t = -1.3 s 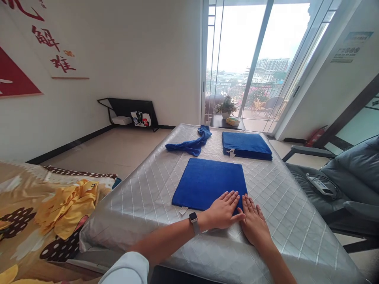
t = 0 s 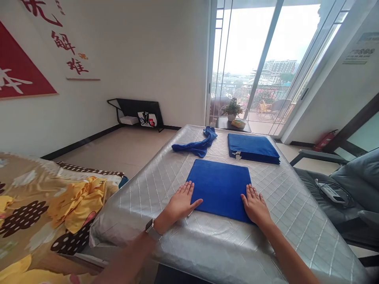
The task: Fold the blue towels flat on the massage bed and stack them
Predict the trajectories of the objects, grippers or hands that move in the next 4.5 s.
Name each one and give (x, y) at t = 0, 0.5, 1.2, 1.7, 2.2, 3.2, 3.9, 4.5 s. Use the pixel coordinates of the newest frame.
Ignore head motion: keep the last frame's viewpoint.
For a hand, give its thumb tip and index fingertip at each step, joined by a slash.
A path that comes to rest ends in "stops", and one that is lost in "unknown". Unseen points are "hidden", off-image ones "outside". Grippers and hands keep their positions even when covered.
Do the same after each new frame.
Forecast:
left hand: (203, 199)/(196, 183) (248, 198)/(243, 184) (204, 186)/(198, 173) (215, 180)/(206, 170) (233, 180)/(227, 170) (206, 170)/(200, 163) (248, 174)/(243, 168) (208, 164)/(202, 158)
right hand: (243, 195)/(247, 185) (244, 197)/(246, 186) (243, 190)/(246, 182) (241, 181)/(246, 174) (242, 181)/(246, 174) (241, 172)/(244, 167) stops

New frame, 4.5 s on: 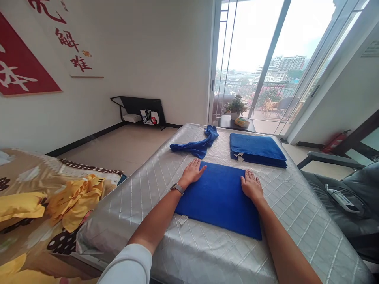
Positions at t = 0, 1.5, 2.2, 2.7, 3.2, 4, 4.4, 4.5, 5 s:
left hand: (207, 167)/(202, 160) (245, 184)/(241, 174) (204, 171)/(197, 163) (205, 171)/(198, 163) (224, 180)/(219, 169) (204, 178)/(198, 169) (204, 178)/(198, 169) (205, 177)/(198, 168) (251, 202)/(246, 187)

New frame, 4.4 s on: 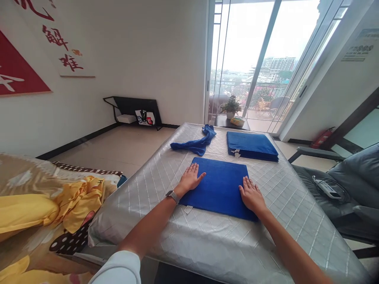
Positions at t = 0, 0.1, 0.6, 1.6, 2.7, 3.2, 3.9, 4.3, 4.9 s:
left hand: (205, 173)/(198, 165) (206, 173)/(199, 164) (248, 191)/(244, 180) (205, 181)/(197, 171) (200, 194)/(195, 179) (227, 202)/(222, 185) (205, 202)/(202, 185) (203, 204)/(197, 186) (245, 204)/(239, 187)
right hand: (241, 187)/(243, 178) (241, 188)/(243, 178) (242, 189)/(242, 180) (241, 197)/(245, 186) (243, 198)/(246, 187) (242, 207)/(246, 195) (242, 207)/(246, 195) (243, 203)/(246, 192) (242, 195)/(245, 184)

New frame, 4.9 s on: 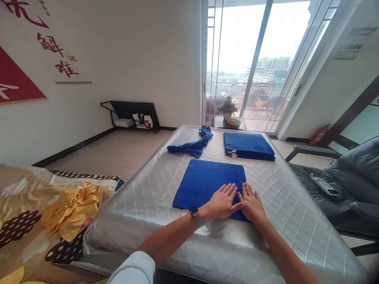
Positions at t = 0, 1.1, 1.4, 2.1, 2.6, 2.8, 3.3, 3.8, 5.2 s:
left hand: (242, 205)/(236, 188) (198, 189)/(192, 177) (219, 187)/(211, 174) (210, 179)/(204, 171) (199, 179)/(192, 169) (199, 178)/(192, 169) (239, 178)/(233, 169) (210, 169)/(202, 163) (235, 170)/(229, 164)
right hand: (239, 195)/(242, 185) (237, 183)/(242, 175) (238, 184)/(242, 176) (238, 184)/(242, 176) (237, 177)/(240, 170) (236, 174)/(240, 168) (237, 176)/(240, 169) (237, 175)/(240, 169) (238, 172)/(240, 166)

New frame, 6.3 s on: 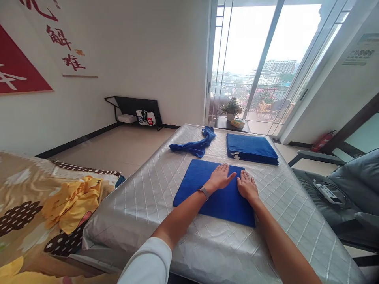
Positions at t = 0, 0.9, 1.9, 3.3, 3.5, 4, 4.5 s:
left hand: (228, 171)/(223, 163) (202, 170)/(196, 164) (204, 187)/(198, 176) (199, 203)/(195, 186) (195, 203)/(190, 186) (197, 202)/(190, 186) (246, 203)/(241, 187)

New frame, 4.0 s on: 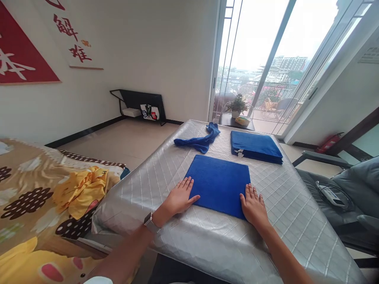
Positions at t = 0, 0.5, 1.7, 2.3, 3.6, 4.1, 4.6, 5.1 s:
left hand: (200, 195)/(194, 180) (249, 198)/(243, 183) (219, 178)/(211, 168) (221, 177)/(215, 167) (221, 173)/(215, 164) (235, 170)/(230, 163) (206, 161)/(200, 155) (207, 161)/(200, 154)
right hand: (242, 195)/(246, 185) (243, 196)/(246, 186) (241, 183)/(246, 176) (241, 183)/(246, 176) (240, 171)/(245, 165) (241, 171)/(245, 166) (241, 171)/(245, 165) (241, 175)/(245, 169)

